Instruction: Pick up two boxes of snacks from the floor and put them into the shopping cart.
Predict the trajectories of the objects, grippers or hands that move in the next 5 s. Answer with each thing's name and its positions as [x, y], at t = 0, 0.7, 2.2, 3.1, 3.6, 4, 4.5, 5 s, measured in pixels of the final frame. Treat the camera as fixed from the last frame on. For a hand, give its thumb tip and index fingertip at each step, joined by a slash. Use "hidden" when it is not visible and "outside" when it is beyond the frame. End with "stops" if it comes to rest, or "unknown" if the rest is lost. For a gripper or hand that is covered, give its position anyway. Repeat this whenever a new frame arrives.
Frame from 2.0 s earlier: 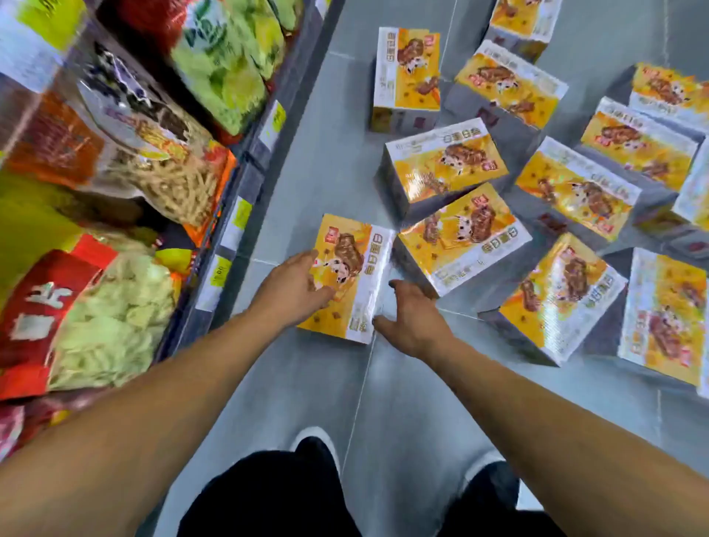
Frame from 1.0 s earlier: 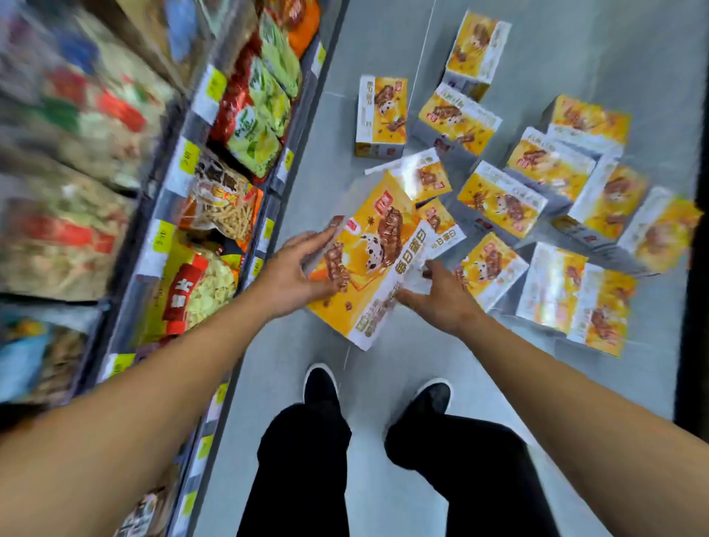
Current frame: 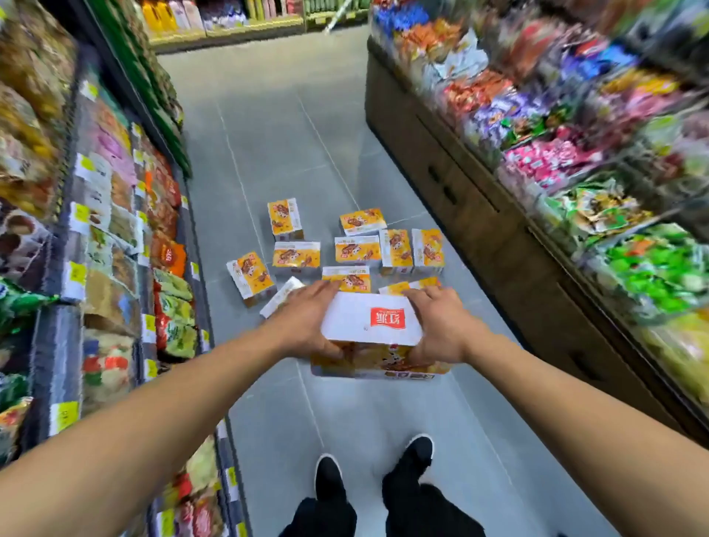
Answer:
yellow and white snack box: [374, 334] outside outside outside outside stops
left hand: [346, 355]/[340, 282] outside outside outside outside outside [453, 424]/[427, 397] [328, 367]/[306, 360]
right hand: [406, 359]/[404, 296] outside outside outside outside outside [530, 432]/[521, 387] [399, 332]/[391, 308]

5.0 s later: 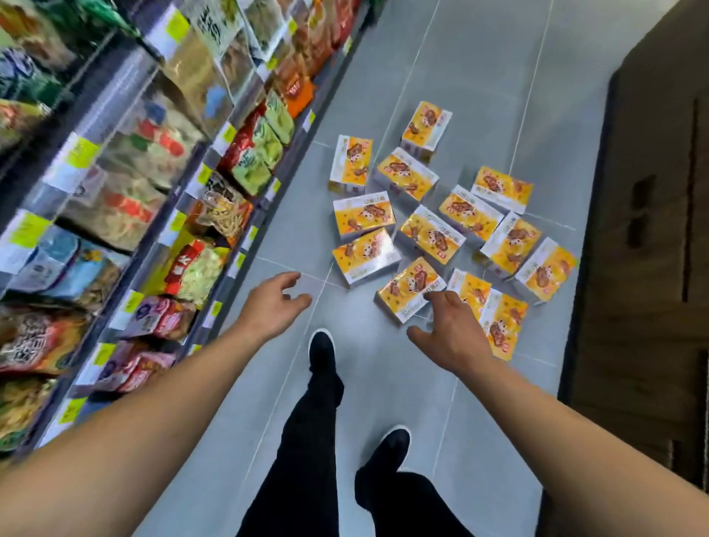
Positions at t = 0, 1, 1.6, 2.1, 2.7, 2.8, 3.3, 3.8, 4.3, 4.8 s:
yellow and white snack box: [366, 256] [362, 255] [363, 232] [415, 167] [480, 170] [487, 199] outside hidden hidden hidden
left hand: [309, 297]/[299, 273] [340, 260]/[337, 258] [337, 229]/[323, 212] [385, 147]/[365, 137] [449, 105]/[438, 96] [461, 103]/[454, 108] [667, 536]/[662, 464] unknown
right hand: [412, 326]/[428, 294] [368, 246]/[380, 242] [377, 224]/[390, 217] [452, 157]/[470, 147] [613, 115]/[584, 149] [629, 152]/[600, 181] outside unknown

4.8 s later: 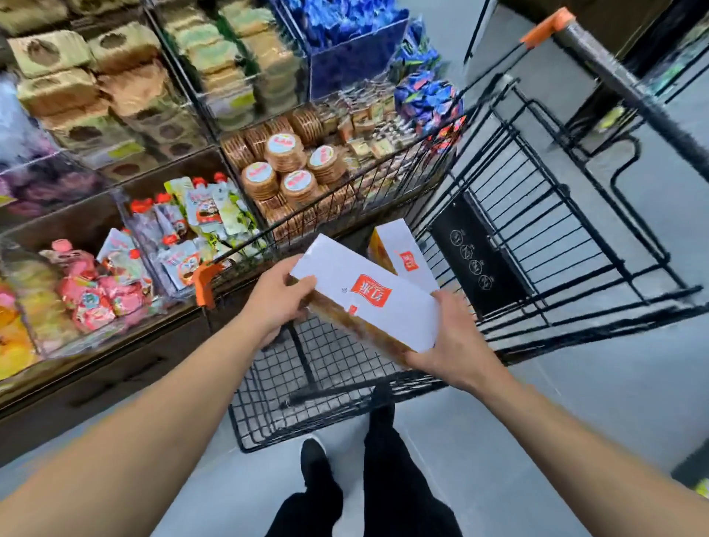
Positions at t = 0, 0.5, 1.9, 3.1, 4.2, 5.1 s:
yellow and white snack box: [367, 300] [373, 285] [379, 272] stops
left hand: [312, 278]/[318, 261] [352, 251]/[344, 237] [300, 303]/[280, 287] outside outside outside
right hand: [394, 354]/[427, 298] [390, 312]/[407, 267] [324, 313]/[310, 272] outside outside outside

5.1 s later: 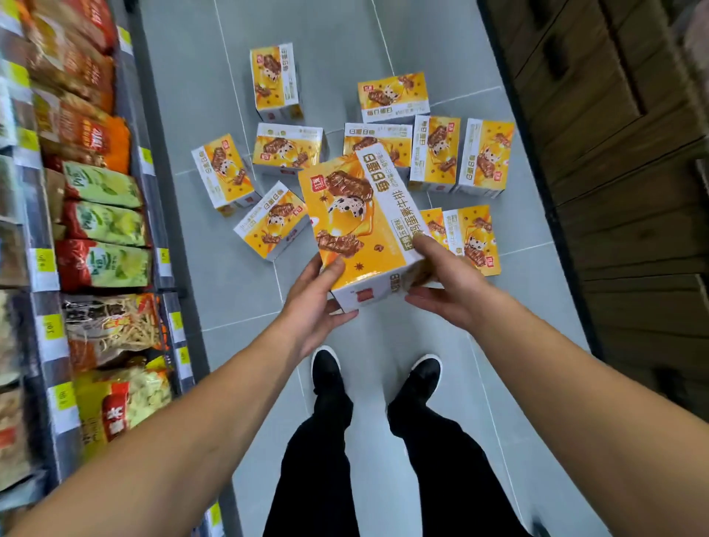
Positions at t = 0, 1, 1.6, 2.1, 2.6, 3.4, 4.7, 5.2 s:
yellow and white snack box: [363, 225] outside outside hidden hidden outside outside outside
left hand: [347, 262]/[347, 252] [498, 443]/[473, 299] outside unknown
right hand: [412, 242]/[415, 262] outside outside unknown

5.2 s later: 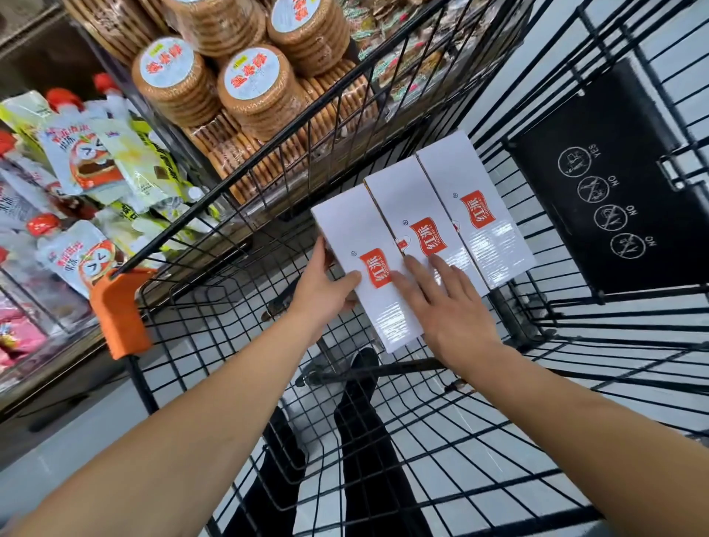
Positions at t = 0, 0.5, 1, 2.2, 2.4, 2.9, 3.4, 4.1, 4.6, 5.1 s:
left hand: [364, 276]/[340, 234] [338, 294]/[318, 259] outside outside outside outside outside outside outside outside
right hand: [437, 321]/[395, 260] [384, 335]/[370, 261] outside outside outside outside outside outside outside outside

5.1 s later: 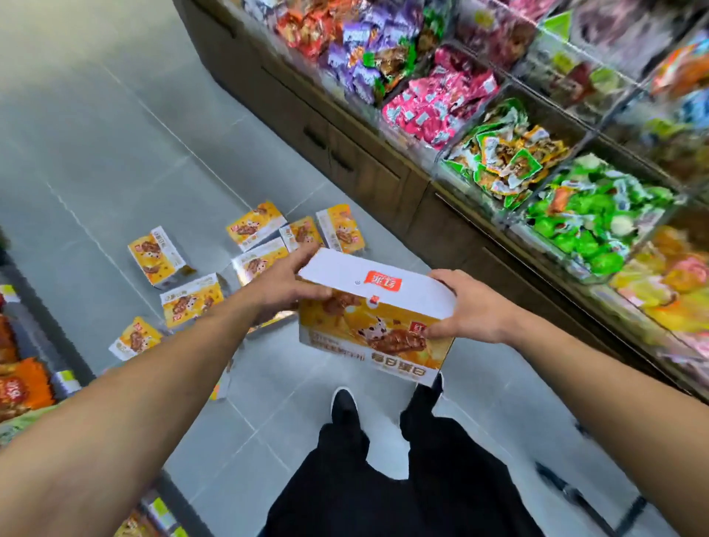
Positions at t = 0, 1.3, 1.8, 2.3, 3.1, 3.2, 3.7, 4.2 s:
yellow and white snack box: [374, 316] outside outside outside outside outside outside hidden
left hand: [335, 296]/[322, 247] outside outside outside outside outside outside [582, 503]/[549, 445]
right hand: [423, 333]/[427, 283] outside outside outside outside outside outside [623, 513]/[622, 461]

